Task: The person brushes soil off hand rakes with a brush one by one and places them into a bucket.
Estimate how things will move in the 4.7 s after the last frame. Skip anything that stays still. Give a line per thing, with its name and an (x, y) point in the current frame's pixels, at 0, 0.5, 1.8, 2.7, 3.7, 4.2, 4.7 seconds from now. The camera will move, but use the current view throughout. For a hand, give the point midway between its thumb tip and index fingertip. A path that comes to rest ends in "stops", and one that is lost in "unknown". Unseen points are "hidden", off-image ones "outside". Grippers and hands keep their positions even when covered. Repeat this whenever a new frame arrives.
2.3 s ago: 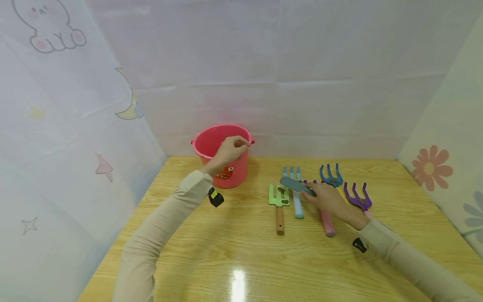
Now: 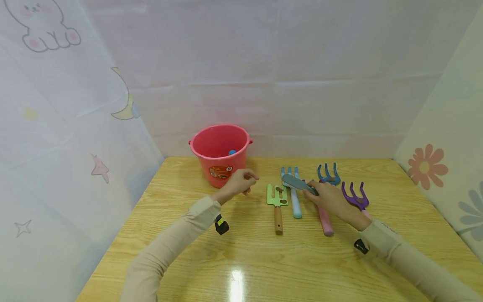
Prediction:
left hand: (262, 181) (265, 190) (274, 207) (282, 218) (282, 219) (282, 218) (279, 216)

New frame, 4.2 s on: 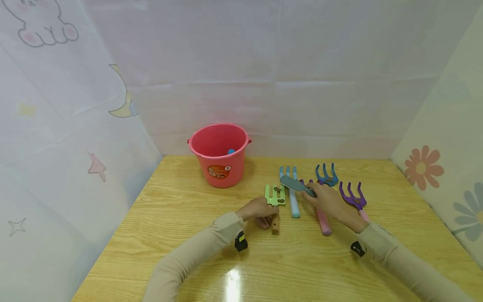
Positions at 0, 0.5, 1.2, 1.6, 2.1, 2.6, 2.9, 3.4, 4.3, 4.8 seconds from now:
green hand rake with wooden handle: (275, 206) (273, 205) (270, 203) (269, 203) (269, 204) (269, 203) (269, 201) stops
left hand: (280, 217) (278, 215) (274, 214) (274, 211) (274, 213) (275, 215) (276, 214) (276, 211) stops

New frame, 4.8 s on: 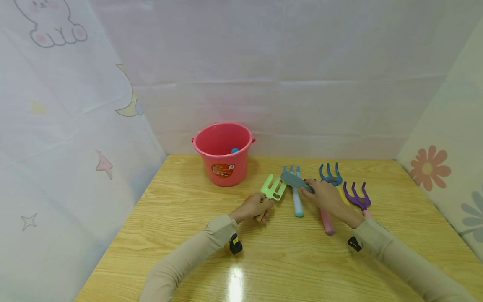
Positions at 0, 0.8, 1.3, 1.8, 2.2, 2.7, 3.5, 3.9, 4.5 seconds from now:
gray-blue brush: (298, 182) (292, 186) (288, 189) (291, 187) (289, 189) (291, 186) (294, 185) (288, 189) (291, 185)
left hand: (277, 207) (273, 204) (274, 199) stops
right hand: (309, 187) (302, 192) (299, 194) (301, 193) (300, 195) (301, 191) (304, 190) (299, 194) (302, 191)

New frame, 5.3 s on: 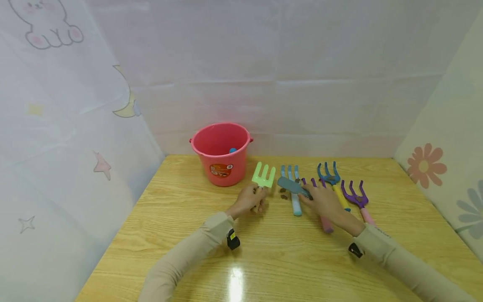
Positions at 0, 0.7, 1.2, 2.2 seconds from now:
green hand rake with wooden handle: (261, 187) (263, 179) (263, 171) (249, 143)
left hand: (271, 195) (271, 187) (270, 181) (257, 150)

